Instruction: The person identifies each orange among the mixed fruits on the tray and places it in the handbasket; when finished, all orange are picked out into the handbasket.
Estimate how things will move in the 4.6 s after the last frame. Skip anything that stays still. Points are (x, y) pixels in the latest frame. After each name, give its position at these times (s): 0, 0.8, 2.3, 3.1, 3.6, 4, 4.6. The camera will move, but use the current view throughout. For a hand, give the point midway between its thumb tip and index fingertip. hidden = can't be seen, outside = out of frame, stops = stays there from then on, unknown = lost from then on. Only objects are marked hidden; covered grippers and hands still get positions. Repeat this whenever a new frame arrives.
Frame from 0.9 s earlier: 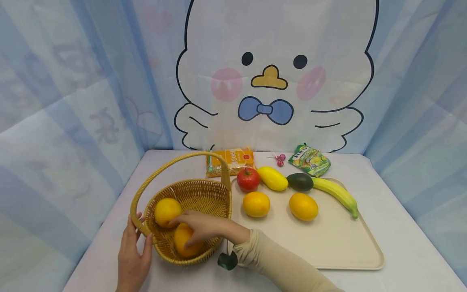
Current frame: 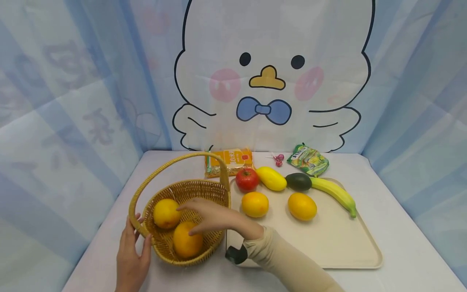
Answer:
right hand: (185, 221) (211, 206) (289, 183) (301, 187) (300, 194) (297, 198) (297, 200)

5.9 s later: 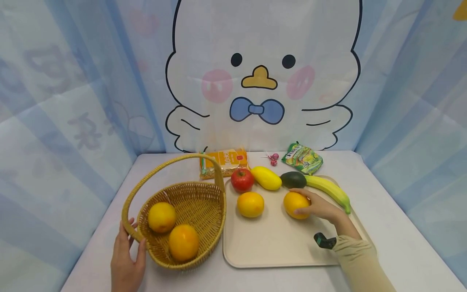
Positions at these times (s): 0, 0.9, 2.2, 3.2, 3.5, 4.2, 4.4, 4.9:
orange: (298, 205) (298, 204) (295, 195) (284, 191) (281, 190) (271, 188) (267, 188) (259, 188)
right hand: (292, 199) (293, 198) (290, 190) (279, 186) (276, 185) (265, 184) (263, 184) (254, 184)

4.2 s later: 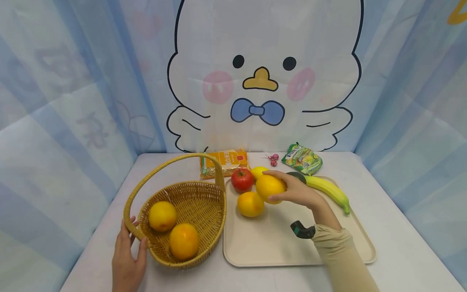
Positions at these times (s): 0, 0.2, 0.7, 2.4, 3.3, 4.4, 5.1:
orange: (271, 188) (268, 188) (259, 188) (244, 188) (236, 189) (228, 191) (222, 191)
right hand: (265, 184) (263, 184) (255, 184) (239, 184) (230, 186) (223, 187) (217, 188)

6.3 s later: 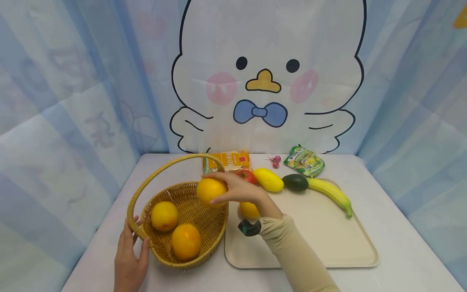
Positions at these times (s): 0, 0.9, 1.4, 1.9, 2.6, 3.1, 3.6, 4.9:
orange: (212, 191) (202, 190) (196, 189) (194, 193) (195, 198) (195, 201) (195, 204) (200, 205)
right hand: (208, 188) (197, 186) (192, 186) (191, 189) (190, 194) (190, 198) (190, 201) (196, 192)

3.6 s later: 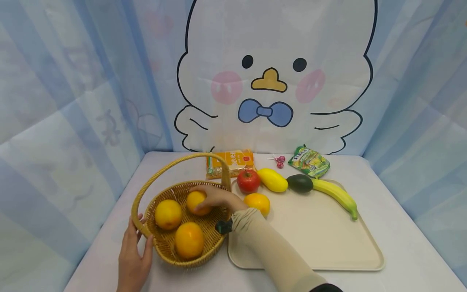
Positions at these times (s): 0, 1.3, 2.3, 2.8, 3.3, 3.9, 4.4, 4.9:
right hand: (194, 200) (200, 191) (213, 187) (226, 187) (240, 184) (253, 187) (257, 191) (254, 196)

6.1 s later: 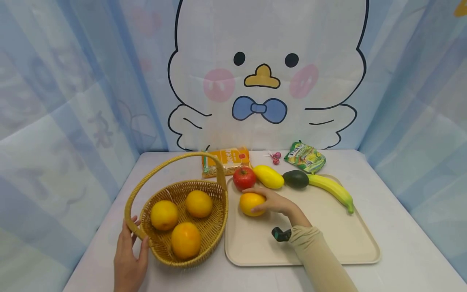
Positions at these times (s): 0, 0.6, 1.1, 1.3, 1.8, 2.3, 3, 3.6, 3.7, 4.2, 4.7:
orange: (253, 204) (253, 204) (255, 202) (256, 199) (257, 195) (254, 192) (249, 190) (243, 190) (241, 191) (237, 192) (228, 195)
right hand: (248, 199) (248, 199) (250, 197) (251, 194) (252, 191) (250, 189) (244, 187) (238, 188) (237, 188) (232, 191) (223, 194)

